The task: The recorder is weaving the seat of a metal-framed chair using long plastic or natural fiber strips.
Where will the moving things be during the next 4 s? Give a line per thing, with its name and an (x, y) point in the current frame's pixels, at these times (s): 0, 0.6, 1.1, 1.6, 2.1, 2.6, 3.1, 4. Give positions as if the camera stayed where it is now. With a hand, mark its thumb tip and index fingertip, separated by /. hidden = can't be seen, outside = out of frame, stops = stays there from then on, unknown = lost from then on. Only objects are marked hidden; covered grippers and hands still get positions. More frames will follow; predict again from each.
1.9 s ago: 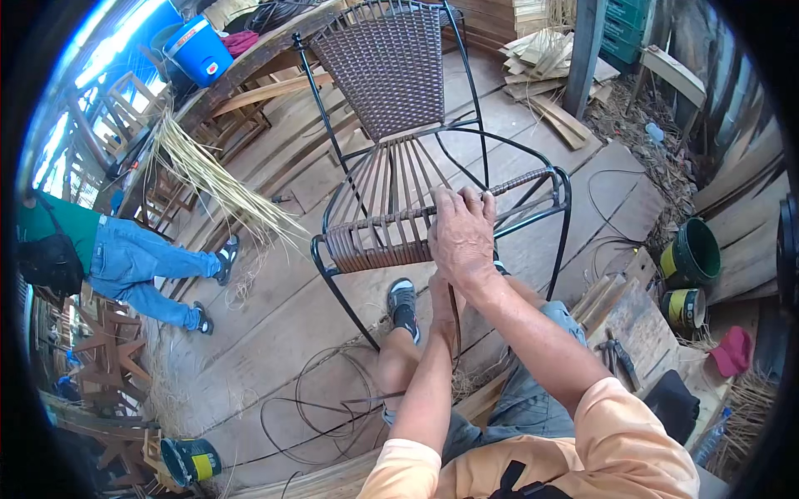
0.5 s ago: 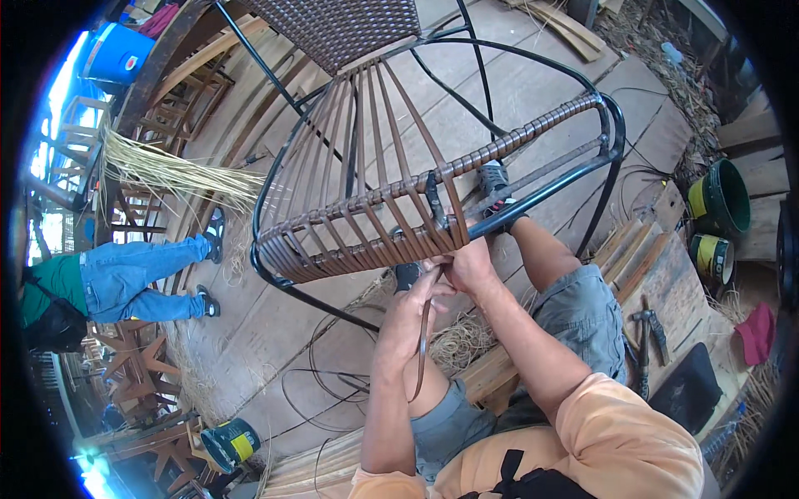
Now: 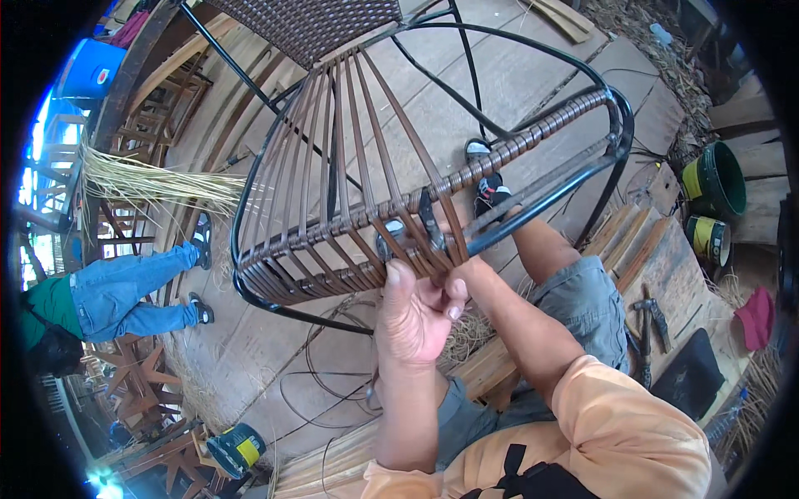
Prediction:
long brown weaving strip: (449, 277) (424, 139) (449, 189) (455, 188) (492, 286) (478, 253) (480, 231) (632, 287)
left hand: (381, 269)/(432, 238) (383, 263)/(417, 219) (381, 234)/(427, 192) (380, 229)/(438, 185) (397, 233)/(419, 186) (394, 230)/(421, 190) (380, 244)/(413, 199) (437, 224)/(440, 226)
right hand: (426, 199)/(424, 215) (445, 126)/(443, 130) (464, 181)/(450, 197) (451, 168)/(454, 188) (589, 338)/(588, 265) (473, 293)/(468, 297) (463, 252)/(452, 267) unknown

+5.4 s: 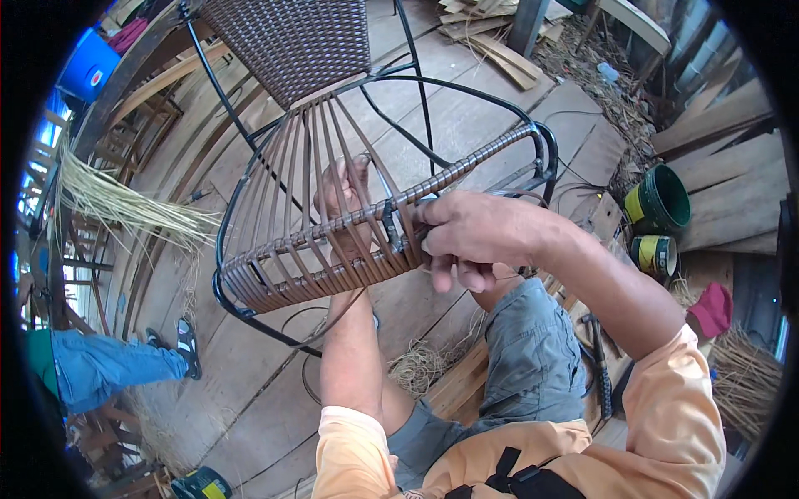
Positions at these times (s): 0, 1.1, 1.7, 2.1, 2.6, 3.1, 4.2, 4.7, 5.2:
long brown weaving strip: (365, 281) (458, 279) (472, 264) (459, 214) (498, 202) (456, 312) (501, 186) (468, 173) (538, 148)
left hand: (349, 167)/(360, 168) (422, 258)/(420, 235) (441, 245)/(436, 231) (446, 239)/(444, 226) (436, 249)/(434, 232) (440, 244)/(437, 227) (440, 227)/(445, 235) (443, 217)/(447, 229) (442, 230)/(445, 238)
right hand: (442, 244)/(437, 254) (499, 301)/(485, 319) (483, 287)/(478, 292) (730, 290)/(723, 288) (582, 185)/(581, 165) (739, 205)/(730, 189) (573, 128)/(573, 121) (646, 91)/(643, 98) (756, 140)/(755, 129)

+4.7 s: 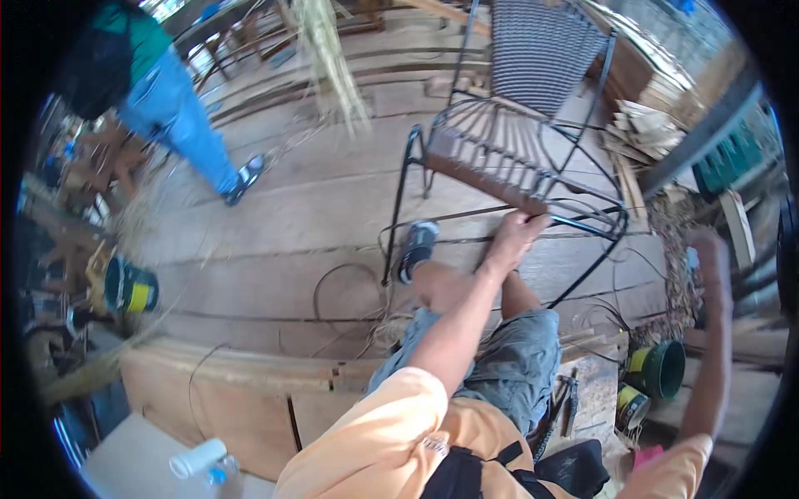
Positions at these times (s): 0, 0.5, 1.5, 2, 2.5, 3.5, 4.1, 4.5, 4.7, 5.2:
long brown weaving strip: (568, 212) (608, 237) (591, 210) (564, 272) (572, 253) (495, 261) (511, 250) (543, 232) (547, 227) (551, 247)
left hand: (543, 220)/(538, 231) (539, 225)/(535, 233) (549, 216)/(547, 221) (544, 224)/(538, 230) (541, 219)/(536, 225) (480, 279)/(485, 288) (503, 223)/(508, 230) (518, 210)/(523, 218) (518, 209)/(524, 207) (521, 207)/(533, 209)
right hand: (689, 239)/(686, 244) (757, 342)/(761, 334) unknown

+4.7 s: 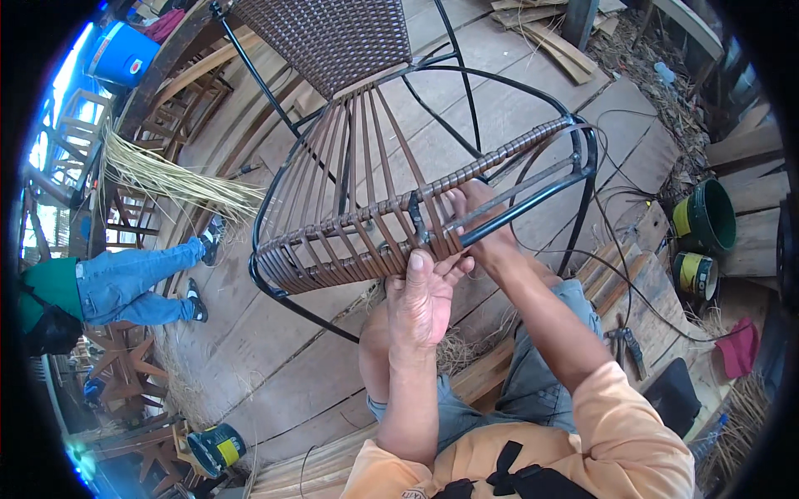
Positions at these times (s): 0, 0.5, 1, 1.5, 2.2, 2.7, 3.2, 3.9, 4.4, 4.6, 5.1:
long brown weaving strip: (487, 212) (493, 276) (553, 196) (520, 187) (496, 211) (483, 213) (464, 243) (479, 288) (478, 237) (465, 257) (461, 237)
left hand: (414, 257)/(432, 226) (418, 246)/(446, 217) (429, 244)/(438, 209) (428, 247)/(418, 210) (432, 245)/(444, 208) (425, 251)/(435, 201) (432, 261)/(449, 200) (461, 254)/(464, 238) (452, 223)/(456, 231) (451, 237)/(461, 250) (449, 247)/(452, 220)
right hand: (451, 198)/(460, 197) (454, 204)/(446, 218) (618, 179)/(612, 185) (560, 184)/(560, 171) (499, 241)/(493, 225) (471, 248)/(467, 239) (462, 270)/(465, 295) (483, 291)/(467, 293) (502, 254)/(500, 239) (473, 247)/(468, 237) (451, 235)/(435, 224)

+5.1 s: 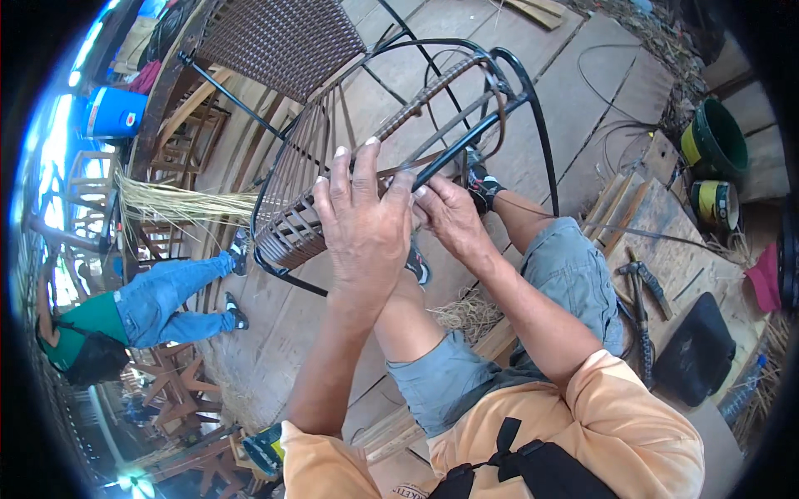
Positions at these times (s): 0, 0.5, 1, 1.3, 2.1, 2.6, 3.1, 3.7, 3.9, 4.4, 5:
long brown weaving strip: (418, 187) (405, 191) (412, 189) (429, 207) (463, 264) (464, 253) (423, 249) (462, 281) (394, 254) (436, 233) (431, 233)
hammer with woven blue-black handle: (642, 322) (642, 322) (642, 322) (642, 322) (642, 322) (642, 322) (642, 322) (642, 322) (642, 322) (643, 315) (495, 314)
left hand: (401, 197)/(395, 172) (392, 175)/(380, 171) (396, 173)/(388, 164) (347, 165)/(351, 149) (402, 214)/(408, 193) (417, 221)/(386, 190) (398, 184)/(382, 146) (459, 263)/(455, 260) (355, 244)/(390, 258) (413, 190)/(427, 201) (408, 189)/(418, 204)
right hand: (414, 189)/(399, 183) (407, 192)/(392, 195) (415, 202)/(407, 218) (438, 220)/(430, 232) (482, 293)/(478, 305) (489, 290)/(484, 304) (435, 289)/(431, 300) (487, 333)/(483, 322) (624, 279)/(627, 264) (646, 295)/(647, 282) (481, 265)/(467, 274)

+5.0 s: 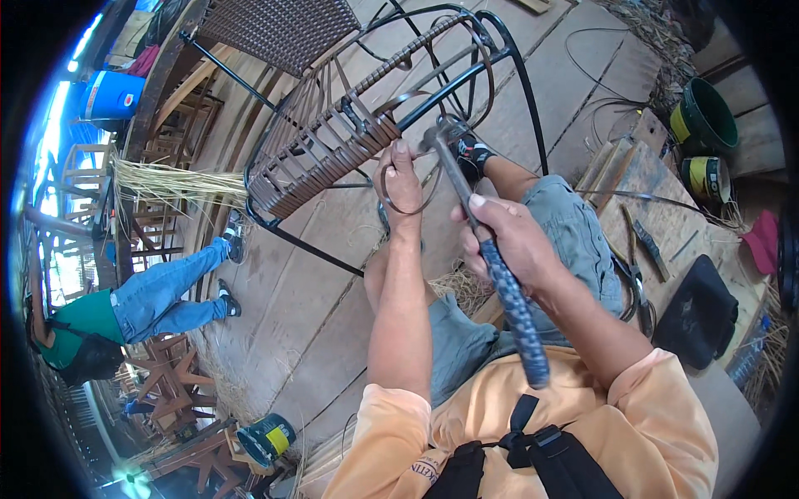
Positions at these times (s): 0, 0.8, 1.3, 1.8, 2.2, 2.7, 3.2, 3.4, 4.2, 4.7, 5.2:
long brown weaving strip: (422, 187) (427, 183) (424, 185) (422, 168) (428, 185) (410, 183) (404, 180) (418, 194) (447, 212) (440, 214) (430, 195)
hammer with woven blue-black handle: (489, 249) (505, 239) (485, 246) (452, 275) (477, 264) (630, 350) (628, 347) (628, 331) (628, 331) hidden hidden
small dark hand tool: hidden hidden hidden hidden hidden hidden hidden hidden hidden (587, 272) (456, 256)
left hand: (399, 142)/(408, 161) (400, 146)/(409, 161) (403, 148)/(412, 166) (403, 171)/(405, 165) (419, 158)/(429, 170) (409, 179)/(425, 192) (401, 188)/(414, 190) (409, 206)/(425, 200) (474, 234)/(469, 222) (519, 286)/(511, 238) (482, 250)/(483, 250)
right hand: (472, 201)/(458, 213) (488, 158)/(464, 171) (471, 185)/(449, 205) (431, 202)/(410, 225) (481, 194)/(460, 216) (624, 321)/(629, 326) (638, 286)/(637, 282) (640, 301)/(640, 297) (639, 317)/(638, 313) (607, 239)/(603, 231) (400, 147)/(393, 146)

